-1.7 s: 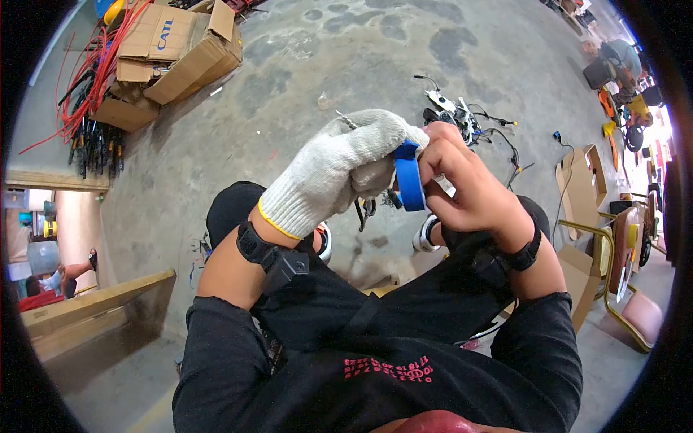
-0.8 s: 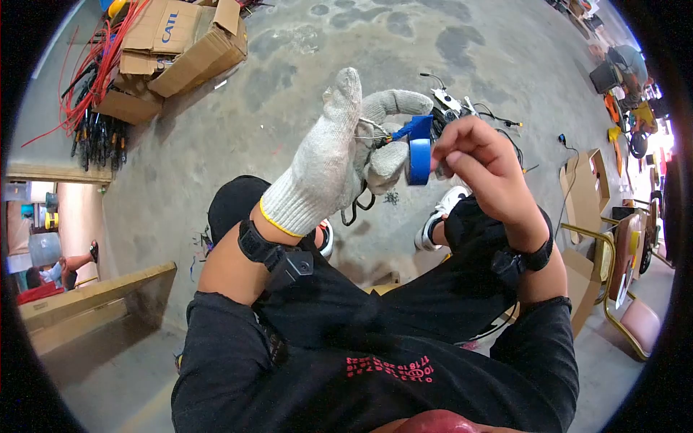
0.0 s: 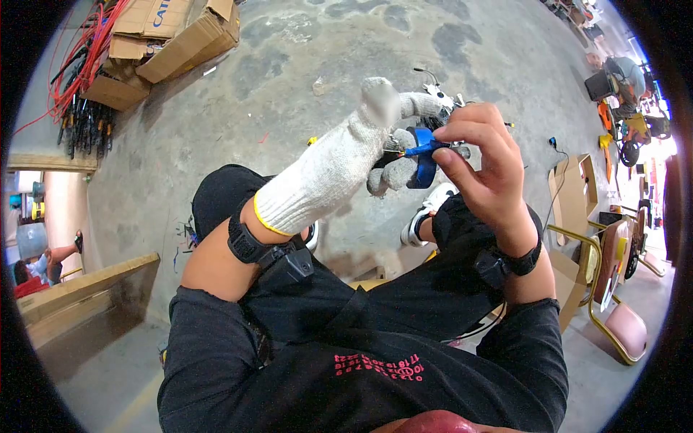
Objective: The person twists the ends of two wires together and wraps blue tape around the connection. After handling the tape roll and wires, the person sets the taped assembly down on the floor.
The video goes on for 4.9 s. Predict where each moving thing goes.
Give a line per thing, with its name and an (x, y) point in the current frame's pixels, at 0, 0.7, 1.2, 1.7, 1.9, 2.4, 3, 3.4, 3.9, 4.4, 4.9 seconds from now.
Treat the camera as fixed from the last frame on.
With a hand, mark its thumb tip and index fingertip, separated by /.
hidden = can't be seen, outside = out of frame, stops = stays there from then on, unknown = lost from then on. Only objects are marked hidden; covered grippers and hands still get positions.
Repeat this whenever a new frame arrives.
roll of blue tape: (423, 166) (417, 164) (421, 170) (432, 155) (443, 189) (452, 170) (451, 186) (442, 180) (432, 195) (441, 213) hidden
black cable with blue connector and spliced wires: (392, 155) (399, 153) (407, 154) (410, 197) (400, 204) (408, 191) (401, 211) (398, 198) (386, 176) (360, 198) (340, 214)
left hand: (373, 72)/(428, 113) (397, 106)/(421, 101) (407, 113)/(415, 103) (392, 83)/(436, 136) (431, 165)/(426, 142) (429, 160)/(439, 139) (428, 184)/(440, 171) (421, 170)/(426, 147) (420, 189)/(404, 184) (416, 207)/(404, 220) (388, 288)/(373, 268)
right hand: (434, 156)/(441, 132) (424, 156)/(428, 137) (417, 162)/(426, 143) (442, 181)/(455, 165) (424, 177)/(420, 129) (440, 192)/(422, 110) (443, 205)/(436, 192) (435, 195)/(430, 189) (418, 207)/(426, 200) (432, 221)/(428, 214) (410, 288)/(407, 275)

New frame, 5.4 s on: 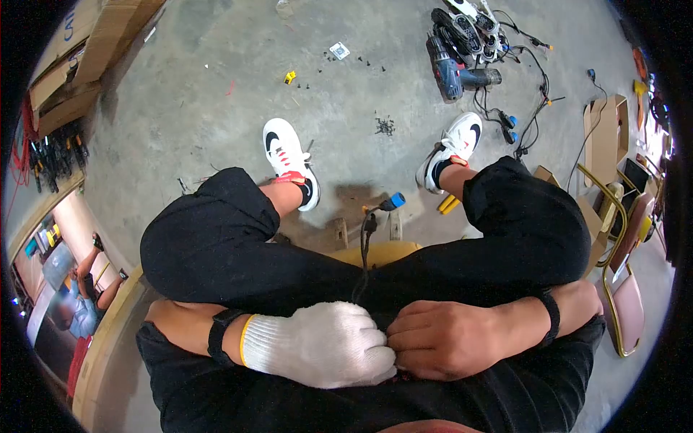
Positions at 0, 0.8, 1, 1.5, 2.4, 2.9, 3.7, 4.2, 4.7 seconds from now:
black cable with blue connector and spliced wires: (365, 254) (437, 255) (440, 254) (430, 329) (397, 249) (436, 241) (514, 306) (425, 386) (456, 305)
left hand: (384, 377)/(370, 361) (403, 285)/(377, 304) (400, 272)/(377, 293) (370, 310)/(414, 301) (447, 169)/(442, 177) (453, 73)/(468, 105) (505, 303)/(517, 242) (507, 400)/(583, 344) (489, 297)/(541, 267)
right hand: (411, 374)/(402, 361) (567, 194)/(558, 187) (480, 197)/(490, 199) (516, 187)/(517, 183) (477, 207)/(488, 184) (546, 238)/(551, 215) unknown

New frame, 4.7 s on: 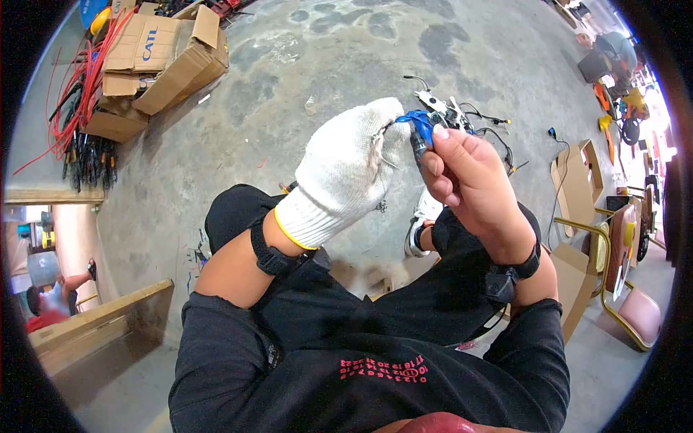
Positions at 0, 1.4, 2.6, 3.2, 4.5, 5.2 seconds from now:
black cable with blue connector and spliced wires: (386, 132) (352, 216) (393, 195) (397, 196) (390, 146) (394, 163)
left hand: (395, 132)/(396, 111) (386, 119)/(398, 146) (406, 178)/(393, 194) (412, 181)/(402, 188) (358, 160)/(384, 142) (374, 166)/(385, 163)
right hand: (439, 127)/(433, 154) (402, 148)/(402, 141) (419, 177)/(409, 171) (406, 177)/(423, 159) (430, 126)/(413, 150) (400, 178)/(426, 179)

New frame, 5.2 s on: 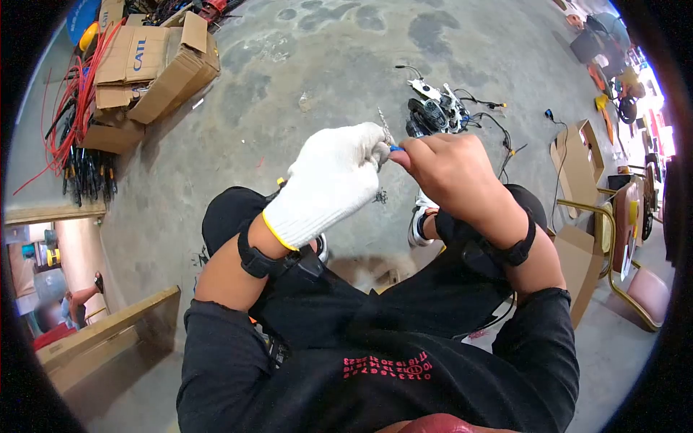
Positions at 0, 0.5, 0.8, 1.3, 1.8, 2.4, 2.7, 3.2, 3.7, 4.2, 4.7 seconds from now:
black cable with blue connector and spliced wires: (388, 148) (387, 142) (393, 146) (389, 160) (385, 146) (390, 149) (396, 142) (396, 143) (394, 142) (391, 128) (394, 130)
left hand: (368, 154)/(379, 150) (368, 159)/(383, 141) (370, 154)/(391, 127) (367, 169)/(386, 152) (358, 155)/(386, 133) (374, 158)/(396, 132) (390, 152)/(405, 128) (386, 158)/(400, 134) (393, 149)/(400, 140) (380, 138)/(385, 117) (382, 146)/(392, 120)
right hand: (394, 163)/(421, 162) (392, 151)/(406, 162) (401, 134)/(375, 193) (389, 171)/(402, 181) (394, 157)/(406, 167) (397, 165)/(412, 147) (401, 157)/(418, 150) (403, 160)/(416, 138) (402, 153)/(417, 139) (422, 122)/(420, 108) (431, 115)/(410, 133)

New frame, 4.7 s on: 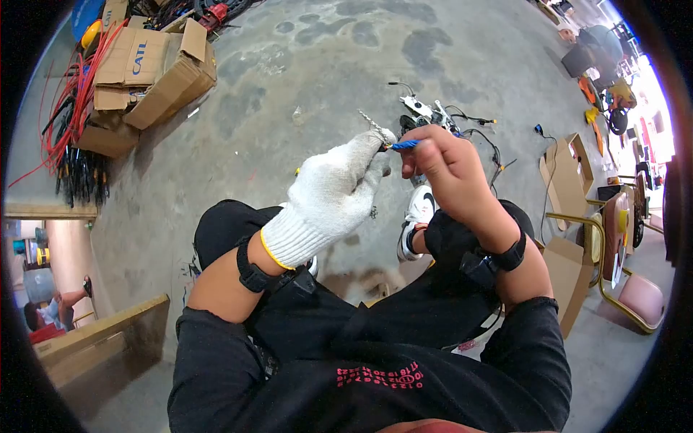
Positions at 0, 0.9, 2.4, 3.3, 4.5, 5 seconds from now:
black cable with blue connector and spliced wires: (387, 147) (390, 160) (371, 156) (355, 91) (315, 209) (355, 319)
left hand: (375, 162)/(385, 137) (384, 170)/(387, 158) (375, 150)/(376, 146) (361, 90)/(356, 90) (313, 188)/(313, 199) (367, 281)/(359, 274)
right hand: (422, 134)/(402, 150) (403, 167)/(405, 167) (383, 179)/(390, 132) (365, 114)/(361, 69) (315, 215)/(307, 194) (342, 297)/(336, 269)

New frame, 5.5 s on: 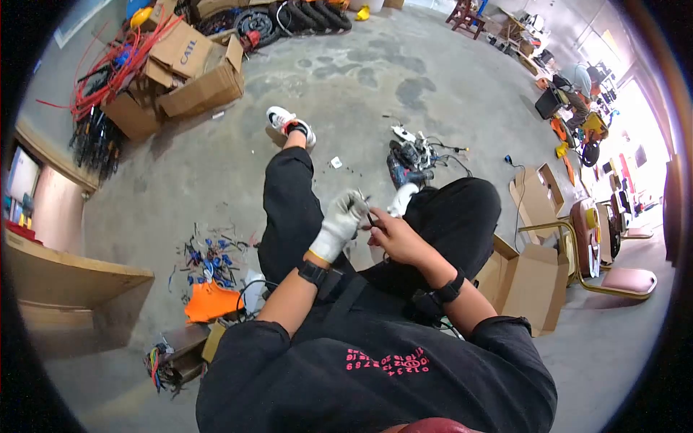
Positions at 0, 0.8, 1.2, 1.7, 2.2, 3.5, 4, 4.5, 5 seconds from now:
black cable with blue connector and spliced wires: (368, 216) (338, 192) (356, 206) (357, 202) (348, 194) (354, 195) (346, 206) (338, 198) (327, 195)
left hand: (366, 203)/(363, 204) (342, 187)/(339, 182) (362, 213)/(363, 208) (363, 212)/(365, 204) (353, 196)/(352, 192) (354, 202)/(356, 198) (348, 206)/(351, 203) (340, 197)/(341, 192) (324, 195)/(324, 190)
right hand: (372, 230)/(367, 218) (346, 211)/(349, 208) (370, 180)/(356, 186) (364, 179)/(360, 188) (364, 176)/(358, 184) (351, 198)/(355, 187) (348, 198)/(351, 196) (410, 169)/(410, 163) (419, 286)/(422, 291)

